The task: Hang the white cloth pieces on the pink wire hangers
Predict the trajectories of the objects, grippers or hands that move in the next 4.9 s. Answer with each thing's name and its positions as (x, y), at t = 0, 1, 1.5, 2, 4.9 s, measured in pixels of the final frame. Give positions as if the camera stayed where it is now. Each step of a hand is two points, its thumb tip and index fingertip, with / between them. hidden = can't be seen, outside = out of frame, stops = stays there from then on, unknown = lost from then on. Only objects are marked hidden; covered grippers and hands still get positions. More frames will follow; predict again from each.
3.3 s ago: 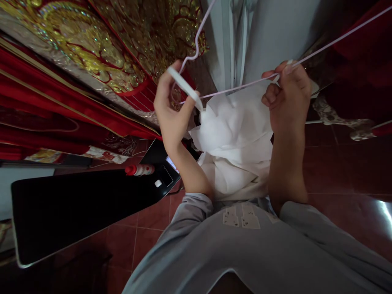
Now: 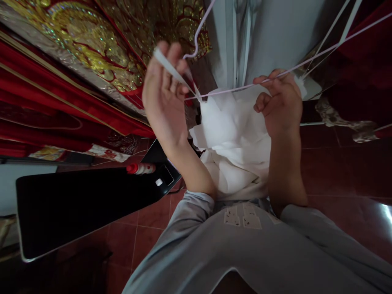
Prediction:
pink wire hanger: (260, 82) (251, 82) (250, 83) (253, 80) (258, 80)
white strappy dress: (236, 143) (241, 140) (240, 139) (240, 141) (243, 139)
left hand: (153, 72)/(171, 56) (192, 95)/(200, 95) (192, 95)/(201, 96) (197, 95)/(206, 94) (188, 91)/(193, 88)
right hand: (276, 81)/(270, 83) (325, 68)/(320, 63) unknown

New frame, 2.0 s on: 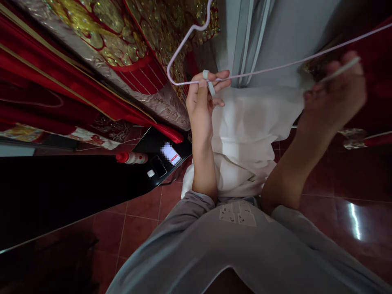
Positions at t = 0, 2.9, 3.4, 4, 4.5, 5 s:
pink wire hanger: (269, 69) (273, 71) (269, 72) (271, 76) (271, 77) (278, 69)
white strappy dress: (245, 137) (247, 136) (243, 138) (239, 142) (237, 141) (247, 138)
left hand: (203, 81)/(214, 81) (193, 75)/(199, 72) (201, 77)/(206, 74) (211, 87)/(218, 87) (158, 79)/(158, 63) (192, 75)/(204, 81)

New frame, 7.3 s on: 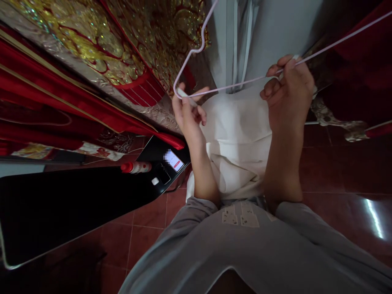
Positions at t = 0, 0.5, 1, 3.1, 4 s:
white strappy dress: (236, 143) (236, 142) (239, 140) (244, 136) (234, 143)
left hand: (183, 97)/(188, 86) (204, 85)/(198, 64) (209, 75)/(203, 54) (192, 90)/(191, 91) (182, 66)/(197, 63)
right hand: (294, 58)/(281, 67) (293, 60)/(279, 74) (294, 59)/(279, 72) (320, 65)/(327, 53) (292, 80)/(281, 78)

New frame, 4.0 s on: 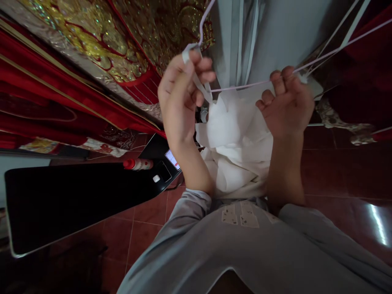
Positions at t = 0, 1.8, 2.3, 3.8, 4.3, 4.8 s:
white strappy dress: (236, 143) (241, 138) (239, 143) (242, 137) (243, 137) (236, 141)
left hand: (186, 64)/(200, 61) (195, 85)/(203, 87) (189, 96)/(192, 83) (168, 79)/(181, 83) (171, 79)/(180, 83) (180, 84)/(189, 89)

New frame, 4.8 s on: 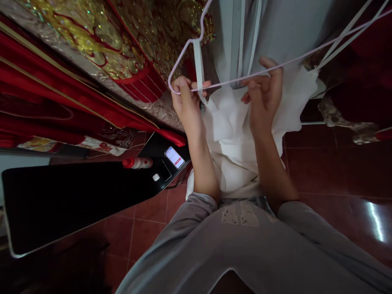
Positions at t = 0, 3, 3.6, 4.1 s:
left hand: (178, 81)/(187, 86) (186, 83)/(192, 81) (173, 90)/(171, 77) (188, 100)/(164, 66)

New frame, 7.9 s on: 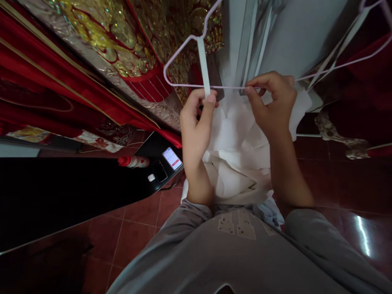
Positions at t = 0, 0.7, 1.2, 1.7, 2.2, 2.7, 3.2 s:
pink wire hanger: (263, 86) (265, 84) (259, 86) (272, 85) (279, 82) (279, 86) (272, 85)
white strappy dress: (239, 147) (244, 149) (250, 148) (250, 144) (243, 146) (242, 148) (246, 147)
left hand: (214, 87)/(219, 90) (205, 80)/(217, 84) (201, 77)/(211, 85) (203, 79)/(212, 85) (187, 93)/(191, 82) (211, 59)/(205, 44) (192, 83)/(202, 86)
right hand: (249, 91)/(247, 90) (274, 85)/(252, 97) (357, 35)/(344, 39) outside (313, 75)/(288, 84) (303, 73)/(282, 85) (295, 73)/(275, 84)

